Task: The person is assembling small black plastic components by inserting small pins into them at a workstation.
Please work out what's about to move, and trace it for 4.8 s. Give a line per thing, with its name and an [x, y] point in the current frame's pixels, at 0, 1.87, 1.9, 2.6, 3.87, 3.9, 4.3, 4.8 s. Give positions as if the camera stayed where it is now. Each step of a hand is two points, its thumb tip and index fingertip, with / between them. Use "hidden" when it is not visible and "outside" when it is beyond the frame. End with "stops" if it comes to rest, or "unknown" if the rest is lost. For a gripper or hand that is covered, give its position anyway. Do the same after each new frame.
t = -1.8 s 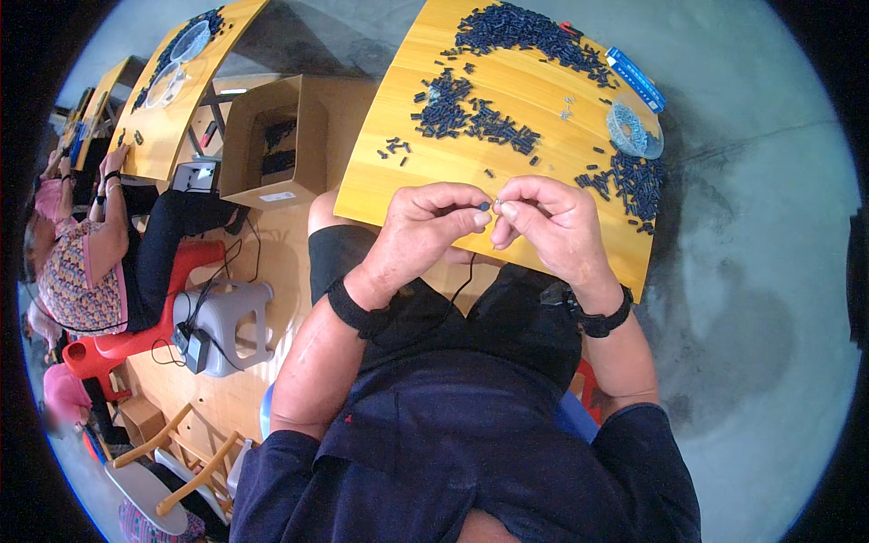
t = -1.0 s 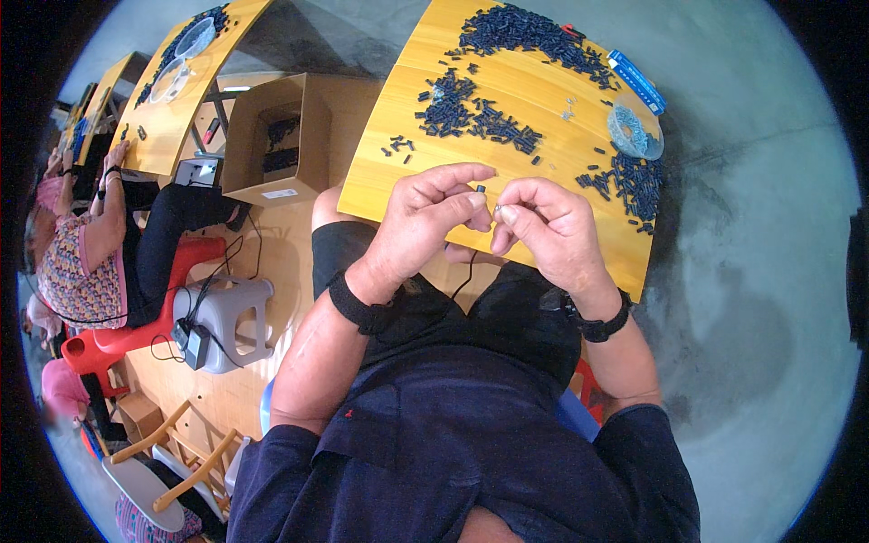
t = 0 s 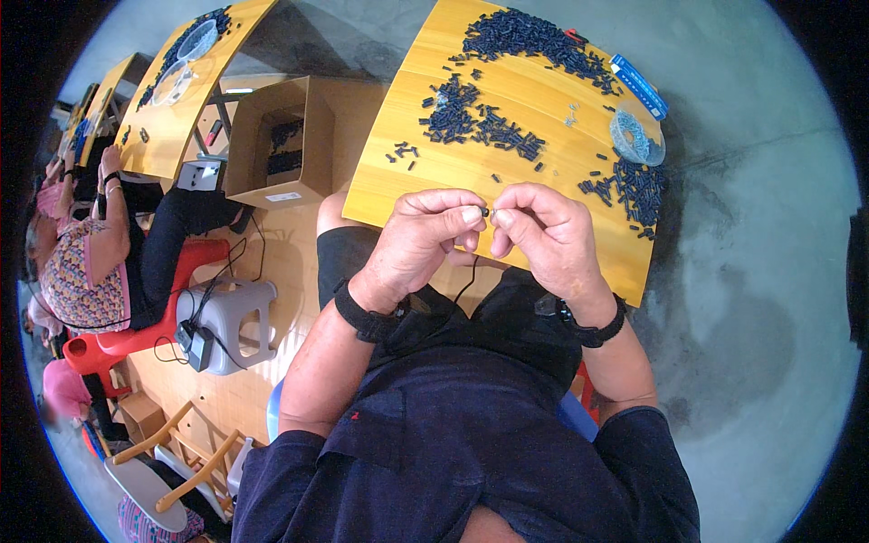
small black plastic housing: [485, 212] [484, 246] [486, 243] [489, 237] [478, 220] [477, 220] [472, 215] [470, 225]
small black plastic insert: [496, 178] [496, 178] [496, 178] [496, 178] hidden hidden hidden [495, 220]
tiny metal pin: [492, 213] [489, 243] [490, 241] hidden hidden hidden hidden hidden
left hand: [469, 210]/[480, 206] [481, 263]/[488, 258] [482, 255]/[490, 250] [486, 249]/[492, 236] [474, 234]/[478, 223] [475, 234]/[478, 224] [469, 228]/[473, 218] [471, 239]/[474, 227]
right hand: [504, 212]/[496, 210] [496, 259]/[490, 250] [497, 253]/[491, 244] [506, 244]/[502, 236] [499, 177]/[503, 177] [500, 178]/[504, 177] [510, 173]/[504, 170] [507, 225]/[499, 214]

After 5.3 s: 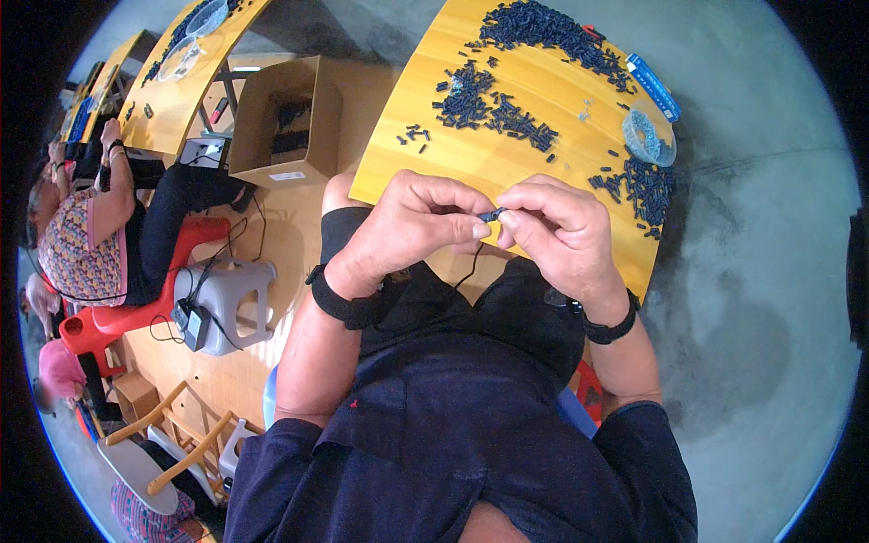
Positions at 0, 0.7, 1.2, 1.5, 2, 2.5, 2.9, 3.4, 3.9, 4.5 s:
small black plastic housing: [486, 217] [485, 212] [487, 211] [493, 208] [500, 217] [506, 215] [512, 226] [510, 228] [507, 227] [503, 220]
small black plastic insert: [497, 213] [495, 207] [492, 208] [497, 203] [505, 214] [510, 214] [516, 225] [517, 224] [514, 221] [512, 213]
left hand: [483, 227]/[491, 216] [480, 222]/[488, 209] [487, 218]/[492, 213] [487, 213]/[491, 208] [494, 222]/[502, 218] [502, 222]/[512, 219] [513, 237]/[517, 229] [506, 243]/[514, 225] [499, 246]/[510, 225] [498, 244]/[508, 213]
right hand: [512, 216]/[502, 209] [511, 207]/[502, 204] [505, 203]/[494, 201] [511, 195]/[499, 197] [520, 205]/[507, 210] [524, 200]/[517, 201] [529, 211]/[511, 230] [531, 203]/[517, 240] [527, 200]/[516, 240] [528, 193]/[501, 226]

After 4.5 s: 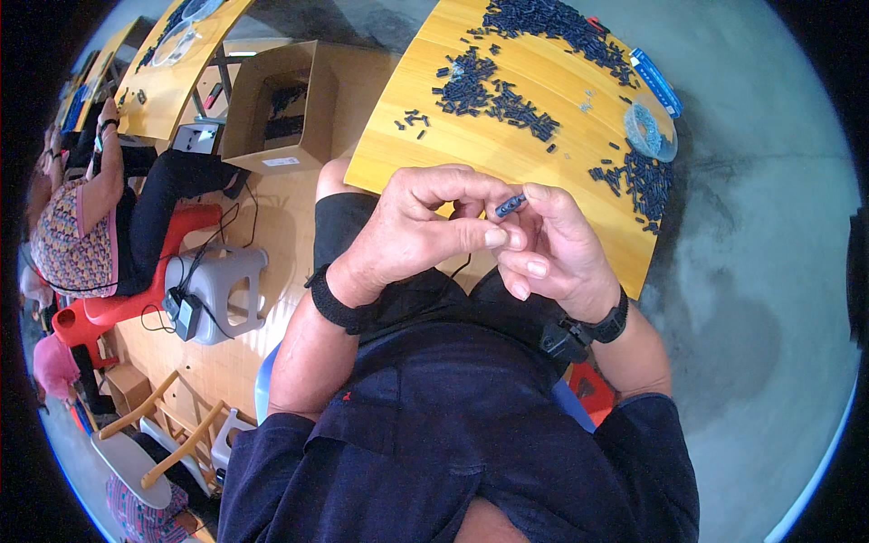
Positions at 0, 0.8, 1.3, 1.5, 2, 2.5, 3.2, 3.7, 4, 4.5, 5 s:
small black plastic housing: [506, 208] [505, 218] [517, 224] [518, 226] [520, 221] [528, 252] [522, 246] [519, 242] [518, 244] [517, 248] [515, 252]
small black plastic insert: [517, 201] [509, 215] [520, 223] [521, 225] [526, 218] hidden hidden hidden hidden hidden hidden
left hand: [501, 233]/[512, 201] [503, 235]/[509, 226] [512, 237]/[514, 237] [518, 241]/[525, 237] [518, 237]/[523, 233] [526, 266]/[531, 267] [526, 272]/[526, 276] [522, 253]/[522, 254] [520, 251]/[522, 254] [514, 226]/[518, 222] [510, 256]/[510, 257]
right hand: [532, 182]/[504, 214] [522, 196]/[501, 230] [531, 203]/[513, 244] [534, 204]/[516, 247] [548, 192]/[521, 239] [543, 233]/[532, 288] [526, 235]/[518, 295] [525, 216]/[528, 271] [519, 222]/[522, 270] [521, 201]/[518, 221] [524, 258]/[509, 237]

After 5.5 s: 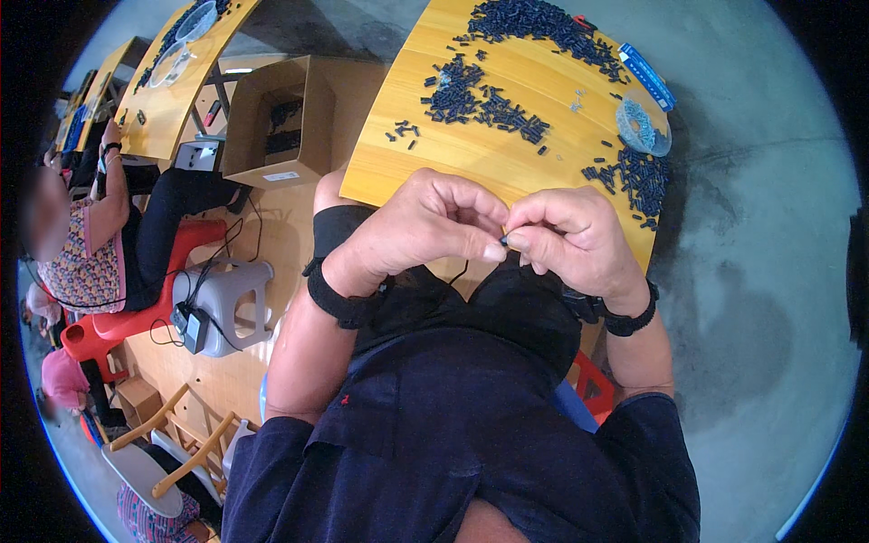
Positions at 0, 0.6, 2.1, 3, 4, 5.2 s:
small black plastic housing: [504, 240] [500, 209] [496, 220] [494, 202] [498, 212] [496, 209]
left hand: [501, 249]/[510, 233] [501, 216]/[505, 202] [500, 234]/[500, 228] [482, 207]/[493, 205] [494, 222]/[503, 215] [500, 225]/[508, 217]
right hand: [515, 239]/[514, 236] [518, 207]/[504, 205] [507, 208]/[501, 221] [533, 193]/[523, 202] [516, 200]/[511, 211] [511, 194]/[504, 207]

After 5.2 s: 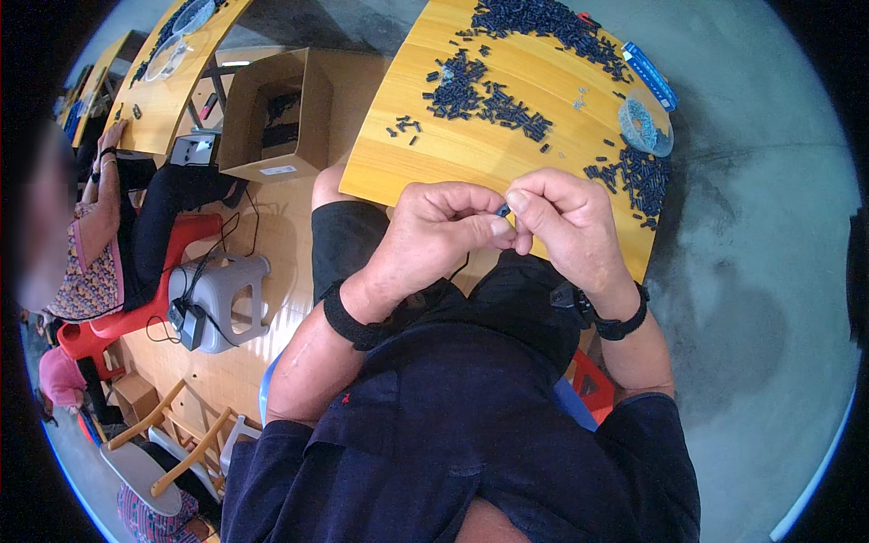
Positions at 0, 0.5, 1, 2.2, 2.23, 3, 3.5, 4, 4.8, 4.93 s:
small black plastic housing: [501, 210] [509, 212] hidden [501, 207] [501, 207] [516, 236] [506, 235] [496, 233] [580, 184] hidden
small black plastic insert: [506, 208] hidden hidden hidden hidden hidden hidden [500, 228] hidden hidden
left hand: [505, 226]/[513, 218] [506, 227]/[516, 210] [516, 232]/[529, 217] [497, 217]/[512, 205] [496, 217]/[511, 207] [514, 249]/[531, 234] [510, 265]/[528, 252] [497, 248]/[504, 242] [456, 221]/[453, 209] [448, 222]/[445, 213]
right hand: [517, 196]/[509, 209] [526, 198]/[522, 217] [523, 196]/[512, 246] [519, 183]/[499, 228] [519, 184]/[498, 230] [529, 203]/[519, 270] [506, 221]/[496, 271] [527, 189]/[495, 261] [572, 186]/[585, 191] [580, 180]/[594, 181]

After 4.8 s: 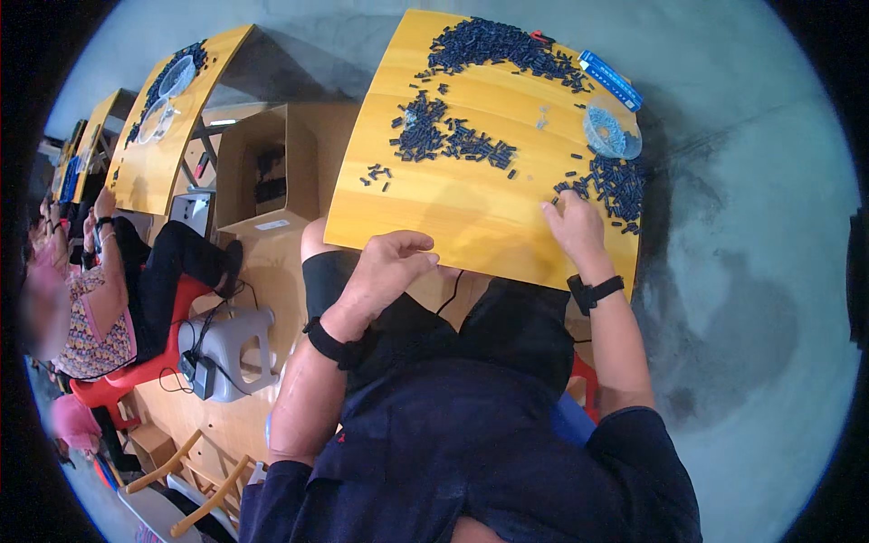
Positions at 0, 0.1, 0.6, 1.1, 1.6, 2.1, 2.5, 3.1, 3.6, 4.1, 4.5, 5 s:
small black plastic housing: [554, 202] hidden hidden hidden [542, 225] [542, 225] hidden hidden hidden hidden hidden hidden
small black plastic housing: [512, 174] [512, 174] [513, 174] [479, 205] [450, 249] [425, 234] [430, 232] [437, 231] [433, 238] [441, 242] [447, 246] [437, 233]
left hand: [431, 258]/[429, 247] [425, 260]/[423, 252] [415, 265]/[414, 260] [447, 227]/[455, 235] [447, 226]/[451, 248] [425, 213]/[430, 232] [427, 215]/[435, 230] [430, 216]/[438, 232] [430, 220]/[441, 240] [445, 235]/[452, 242] [444, 251]/[446, 249] [441, 240]/[442, 235]
right hand: [544, 206]/[560, 208] [552, 198]/[567, 197] [509, 181]/[520, 174] [487, 206]/[481, 208] [454, 252]/[455, 242] [487, 233]/[493, 223] [552, 209]/[555, 206] [466, 245]/[470, 224] [441, 245]/[445, 235] [461, 233]/[461, 231] [483, 230]/[475, 225] [532, 176]/[538, 176]

